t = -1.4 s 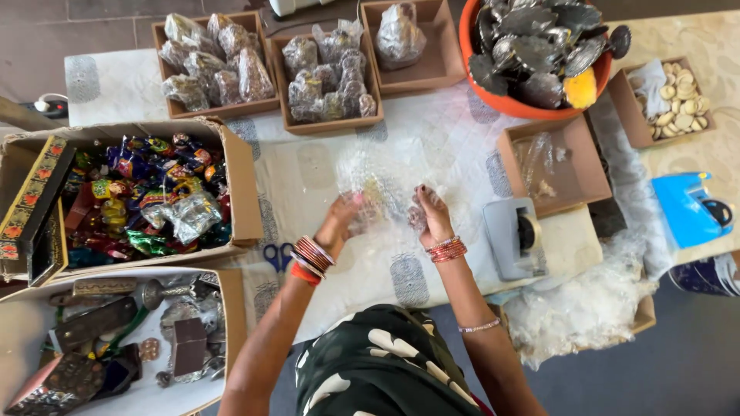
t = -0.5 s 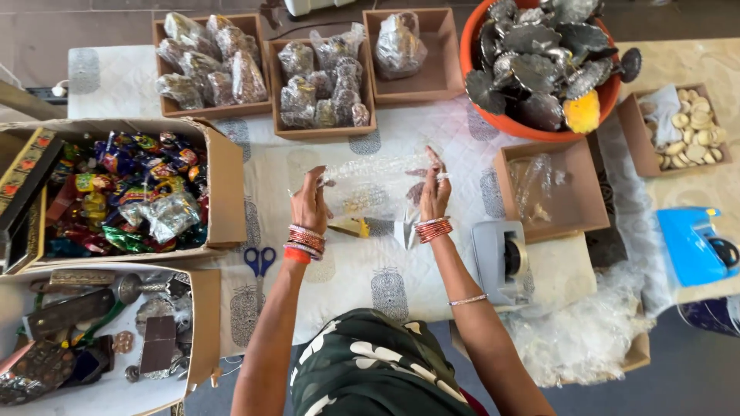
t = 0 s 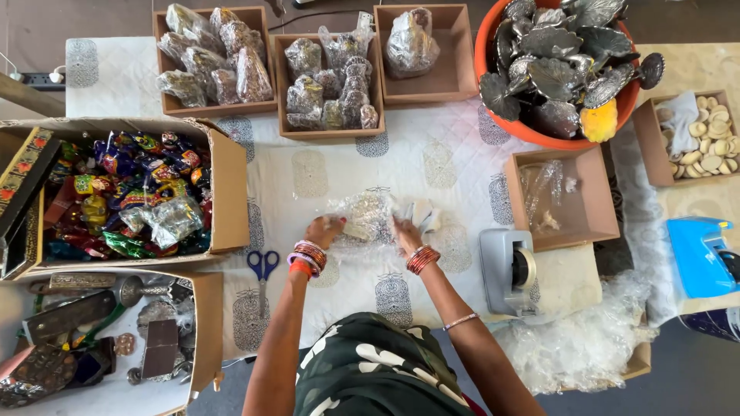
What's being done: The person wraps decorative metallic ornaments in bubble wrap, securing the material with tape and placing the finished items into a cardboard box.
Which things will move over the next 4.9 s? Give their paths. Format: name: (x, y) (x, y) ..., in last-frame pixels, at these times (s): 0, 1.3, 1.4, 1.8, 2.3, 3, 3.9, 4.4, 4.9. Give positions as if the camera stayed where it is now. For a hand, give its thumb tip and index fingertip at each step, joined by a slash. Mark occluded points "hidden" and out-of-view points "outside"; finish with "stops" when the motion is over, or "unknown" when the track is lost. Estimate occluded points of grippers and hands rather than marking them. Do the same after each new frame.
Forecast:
clear bubble wrap sheet: (368, 217) (373, 259) (369, 223) (369, 217) (368, 231) (363, 222) (367, 212) (373, 211) (375, 222)
left hand: (341, 220)/(333, 225) (348, 256)/(350, 246) (336, 213)/(348, 211) (332, 219)/(329, 205) (329, 228)/(321, 217) (337, 245)/(315, 212) (359, 252)/(353, 210) (374, 232)/(360, 224) (352, 225)/(351, 226)
right hand: (395, 214)/(399, 225) (406, 231)/(402, 226) (400, 207)/(398, 194) (428, 211)/(418, 201) (416, 224)/(415, 211) (401, 236)/(413, 223) (375, 251)/(384, 229) (374, 255)/(384, 228) (392, 259)/(416, 240)

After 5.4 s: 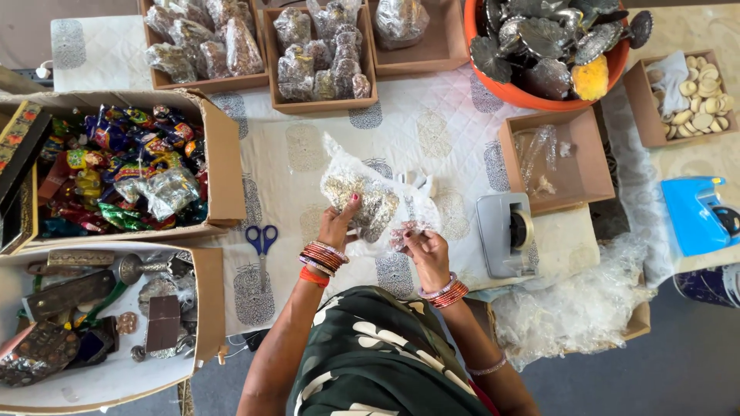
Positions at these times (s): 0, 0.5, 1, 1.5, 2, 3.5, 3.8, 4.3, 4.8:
clear bubble wrap sheet: (376, 202) (399, 222) (405, 234) (373, 214) (354, 216) (381, 201) (379, 205) (378, 198) (381, 193)
golden metal figurine: (361, 205) (385, 230) (403, 247) (383, 233) (367, 220) (376, 214) (378, 215) (378, 213) (386, 207)
left hand: (356, 199)/(361, 206) (378, 218)/(392, 224) (383, 229)/(369, 221) (372, 251)/(373, 236) (357, 237)/(354, 221) (367, 236)/(349, 220) (367, 235)/(347, 219) (352, 226)/(349, 227) (379, 231)/(376, 221)
right hand: (409, 235)/(404, 229) (405, 250)/(426, 239) (406, 253)/(413, 233) (387, 262)/(394, 223) (395, 266)/(421, 226) (390, 270)/(395, 233) (390, 248)/(398, 222) (389, 235)/(393, 215) (393, 230)/(397, 208)

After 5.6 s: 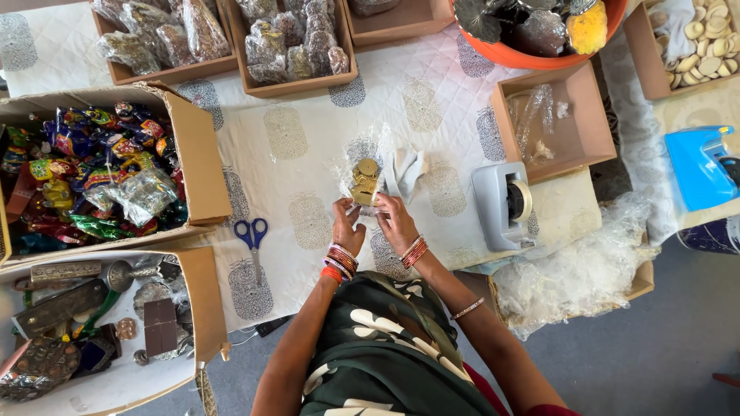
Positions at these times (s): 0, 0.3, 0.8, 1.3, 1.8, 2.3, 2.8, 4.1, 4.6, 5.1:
golden metal figurine: (364, 184) (366, 182) (366, 176) (366, 179) (366, 178) (365, 176) (363, 175) (376, 189) (381, 179) (380, 179)
left hand: (360, 225)/(349, 200) (366, 226)/(351, 202) (363, 227)/(353, 199) (360, 224)/(354, 199) (357, 222)/(358, 199) (360, 222)/(360, 196) (358, 220)/(353, 182) (357, 182)/(336, 182) (367, 207)/(369, 195) (375, 202)/(375, 194)
right hand: (376, 213)/(379, 192) (371, 215)/(371, 191) (364, 206)/(357, 187) (366, 208)/(365, 191) (372, 203)/(371, 199) (367, 200)/(362, 197) (361, 199)/(364, 169) (380, 224)/(404, 193) (406, 213)/(382, 200) (390, 218)/(388, 213)

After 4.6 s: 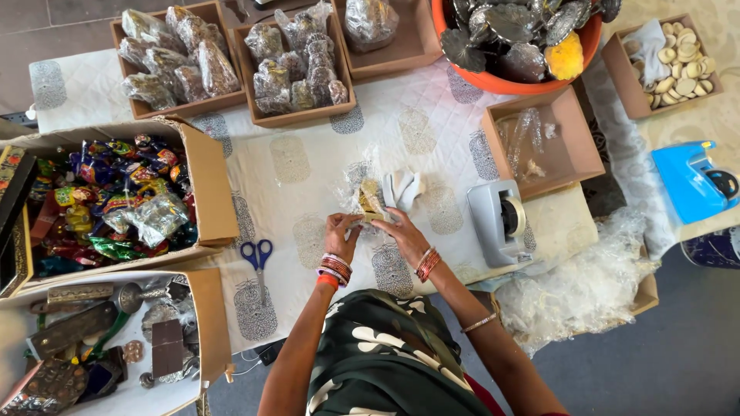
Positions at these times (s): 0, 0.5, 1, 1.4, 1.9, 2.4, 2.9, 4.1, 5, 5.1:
clear bubble wrap sheet: (363, 191) (362, 190) (359, 190) (357, 188) (355, 189) (351, 191) (347, 189) (361, 198) (358, 189) (359, 190)
left hand: (359, 228)/(360, 216) (366, 223)/(366, 216) (363, 226)/(363, 219) (362, 228)/(358, 218) (366, 220)/(341, 212) (366, 218)/(338, 204) (365, 217)/(340, 202) (368, 220)/(352, 212) stops
right hand: (397, 233)/(373, 221) (380, 237)/(377, 232) (370, 229)/(370, 224) (361, 212)/(360, 210) (358, 213)/(357, 210) (357, 211)/(355, 199) (365, 210)/(361, 203) (382, 217)/(384, 209) (365, 222)/(358, 212) (365, 225)/(356, 213)

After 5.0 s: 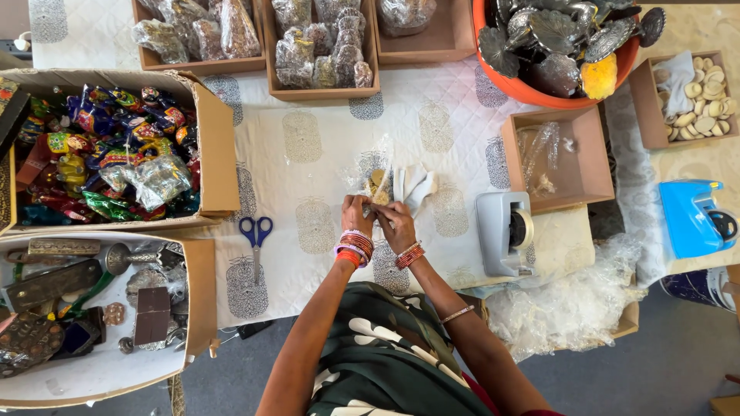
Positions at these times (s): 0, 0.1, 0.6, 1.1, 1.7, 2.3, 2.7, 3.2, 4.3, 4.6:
clear bubble wrap sheet: (375, 179) (375, 180) (373, 190) (371, 186) (387, 188) (417, 221) (418, 223) (411, 217) (408, 223) (393, 252)
golden metal figurine: (378, 188) (378, 189) (378, 193) (379, 187) (389, 209) (411, 227) (399, 230) (396, 225) (396, 234) (390, 252)
left hand: (372, 212)/(368, 202) (369, 210)/(367, 199) (372, 198)/(362, 194) (362, 200)/(339, 193) (368, 227)/(347, 192) (400, 247)/(382, 219) (389, 226)/(396, 209) (382, 221)/(390, 201) (397, 244)/(392, 248) (402, 218)/(387, 203)
right hand: (378, 214)/(373, 204) (378, 218)/(370, 204) (380, 224)/(364, 206) (386, 202)/(402, 186) (390, 240)/(418, 191) (392, 283)/(414, 203) (396, 245)/(398, 215) (415, 229)/(405, 220) (451, 241)/(419, 254) (436, 238)/(391, 217)

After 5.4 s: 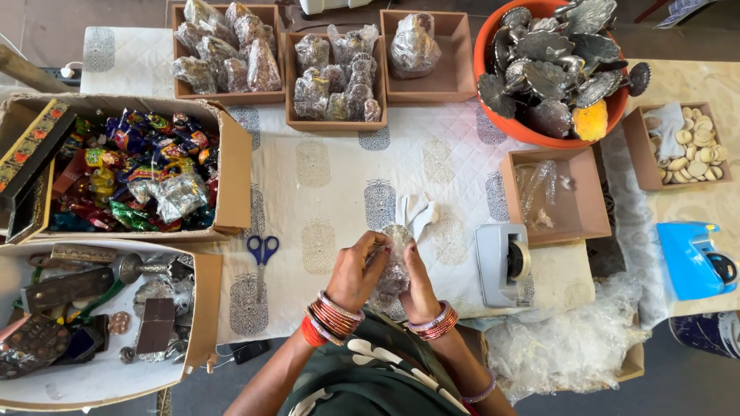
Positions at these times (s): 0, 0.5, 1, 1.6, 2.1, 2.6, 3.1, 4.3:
clear bubble wrap sheet: (393, 260) (391, 260) (385, 260) (381, 237) (372, 235) (380, 231) (385, 234) (382, 215)
golden metal figurine: (393, 262) (390, 262) (379, 260) (369, 237) (371, 238) (379, 235) (383, 238) (380, 220)
left hand: (383, 253)/(385, 241) (386, 249)/(362, 212) (386, 263)/(390, 259) (377, 241)/(387, 240) (378, 242)/(384, 246) (376, 262)/(380, 257) (375, 229)/(397, 245) (381, 230)/(377, 208)
right hand: (419, 246)/(391, 236) (411, 244)/(407, 220) (400, 236)/(391, 232) (385, 257)/(411, 222) (401, 246)/(399, 233) (394, 257)/(389, 245) (376, 266)/(385, 236) (393, 256)/(413, 223)

